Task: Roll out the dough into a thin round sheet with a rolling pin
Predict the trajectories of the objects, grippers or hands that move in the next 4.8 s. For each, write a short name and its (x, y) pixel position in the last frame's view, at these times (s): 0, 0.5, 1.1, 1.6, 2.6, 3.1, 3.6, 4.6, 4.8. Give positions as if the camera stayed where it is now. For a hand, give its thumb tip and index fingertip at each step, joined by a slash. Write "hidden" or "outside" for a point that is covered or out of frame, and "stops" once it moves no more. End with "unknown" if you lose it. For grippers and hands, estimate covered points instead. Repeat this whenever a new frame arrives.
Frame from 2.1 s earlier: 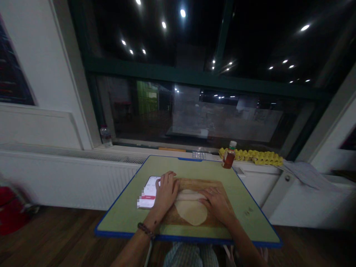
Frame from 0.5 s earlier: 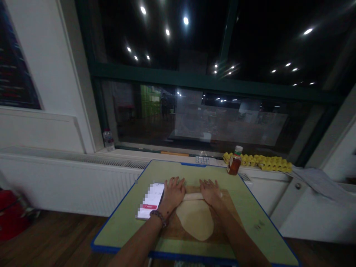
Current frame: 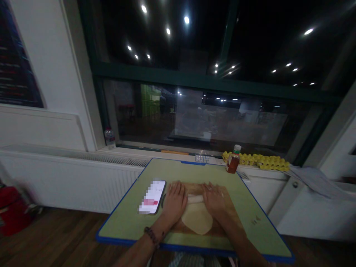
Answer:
wooden rolling pin: (196, 199) (196, 199) (196, 198) (194, 190) (206, 186) (207, 184) (204, 186) (199, 191) (199, 191)
flat sheet of dough: (197, 215) (197, 217) (197, 216) (195, 212) (194, 211) (195, 206) (195, 207) (195, 210) (195, 210)
left hand: (185, 195)/(185, 187) (185, 194)/(185, 185) (186, 192)/(186, 184) (183, 180)/(182, 175) (208, 236)/(206, 211) (198, 219)/(212, 219) (181, 210)/(195, 209) (188, 180)/(188, 176) (188, 183)/(188, 177)
right hand: (207, 196)/(202, 187) (204, 193)/(201, 184) (205, 194)/(200, 185) (200, 181)/(197, 178) (206, 185)/(205, 182) (206, 184)/(205, 182) (204, 187)/(202, 183) (204, 185)/(199, 181) (205, 187)/(200, 180)

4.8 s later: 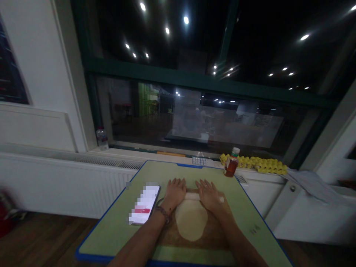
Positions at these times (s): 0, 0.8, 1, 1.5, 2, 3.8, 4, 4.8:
wooden rolling pin: (196, 197) (197, 205) (196, 198) (195, 193) (214, 191) (199, 210) (198, 200) (198, 200)
left hand: (185, 188)/(185, 182) (185, 199)/(187, 189) (185, 188)/(185, 182) (182, 181)/(183, 176) (195, 207)/(188, 195) (187, 198)/(190, 188) (188, 185)/(187, 177) (190, 187)/(188, 179)
right hand: (202, 192)/(197, 185) (202, 204)/(196, 193) (200, 193)/(196, 186) (198, 195)/(196, 191) (214, 192)/(216, 191) (205, 205)/(202, 195) unknown

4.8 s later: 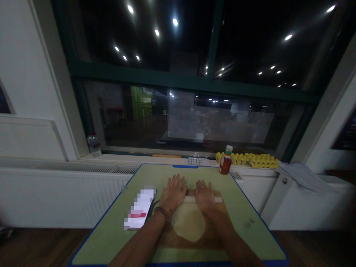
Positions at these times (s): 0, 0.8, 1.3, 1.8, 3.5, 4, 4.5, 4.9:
wooden rolling pin: (195, 200) (196, 207) (193, 196) (192, 198) (195, 207) (193, 201) (192, 194) (191, 196)
left hand: (185, 188)/(184, 180) (187, 199)/(188, 188) (183, 182)/(181, 175) (191, 203)/(188, 192) (189, 196)/(187, 187) (189, 190)/(186, 182) (185, 179)/(183, 175) (178, 187)/(179, 179)

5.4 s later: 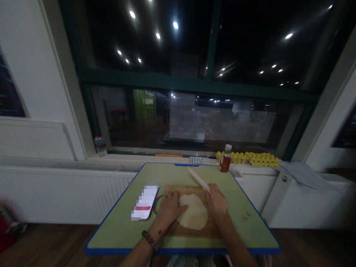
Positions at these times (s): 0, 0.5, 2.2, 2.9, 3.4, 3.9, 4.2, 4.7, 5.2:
wooden rolling pin: (207, 187) (207, 186) (206, 189) (197, 199) (197, 201) (196, 198) stops
left hand: (186, 206)/(179, 195) (182, 195)/(182, 196) (178, 196)/(181, 191) (188, 183)/(186, 179) (187, 190)/(186, 182) (192, 189)/(188, 181) (190, 186)/(189, 178) stops
right hand: (207, 189)/(209, 188) (207, 189)/(209, 188) (206, 191)/(207, 187) (204, 191)/(202, 184) (205, 196)/(201, 189) (205, 192)/(202, 185) stops

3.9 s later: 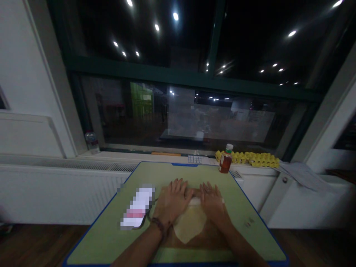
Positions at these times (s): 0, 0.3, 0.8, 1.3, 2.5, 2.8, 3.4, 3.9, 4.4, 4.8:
wooden rolling pin: (195, 201) (195, 200) (195, 198) (196, 199) (219, 188) (223, 193) (202, 207) (202, 210) (202, 208) (202, 206)
left hand: (190, 191)/(186, 182) (188, 188)/(187, 179) (187, 187)/(186, 178) (190, 189)/(189, 180) (197, 207)/(195, 196) (191, 197)/(190, 196) (181, 195)/(175, 197) (198, 191)/(197, 187) (196, 191)/(195, 182) (198, 187)/(194, 178)
right hand: (204, 195)/(201, 187) (204, 192)/(200, 187) (203, 192)/(199, 188) (203, 194)/(199, 189) (217, 188)/(218, 187) (222, 193)/(222, 193) (203, 209)/(204, 203) (207, 207)/(206, 198) (208, 205)/(208, 196) (208, 200)/(206, 190)

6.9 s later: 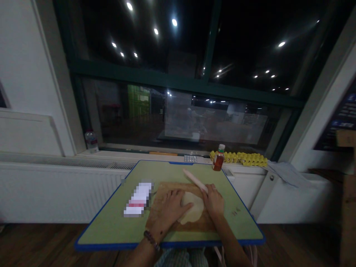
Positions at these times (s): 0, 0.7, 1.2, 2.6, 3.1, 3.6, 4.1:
wooden rolling pin: (203, 188) (204, 186) (188, 197) (186, 192) (186, 200) (184, 190) (189, 191)
left hand: (191, 206)/(184, 194) (179, 193)/(178, 195) (175, 190)/(172, 184) (176, 179)/(174, 173) (179, 192)/(180, 184) (175, 178)/(174, 175) (184, 197)/(185, 189)
right hand: (204, 189)/(205, 188) (206, 189)/(206, 188) (194, 200)/(192, 195) (194, 186)/(191, 179) (195, 197)/(190, 188) (188, 178)/(188, 175) (196, 193)/(194, 187)

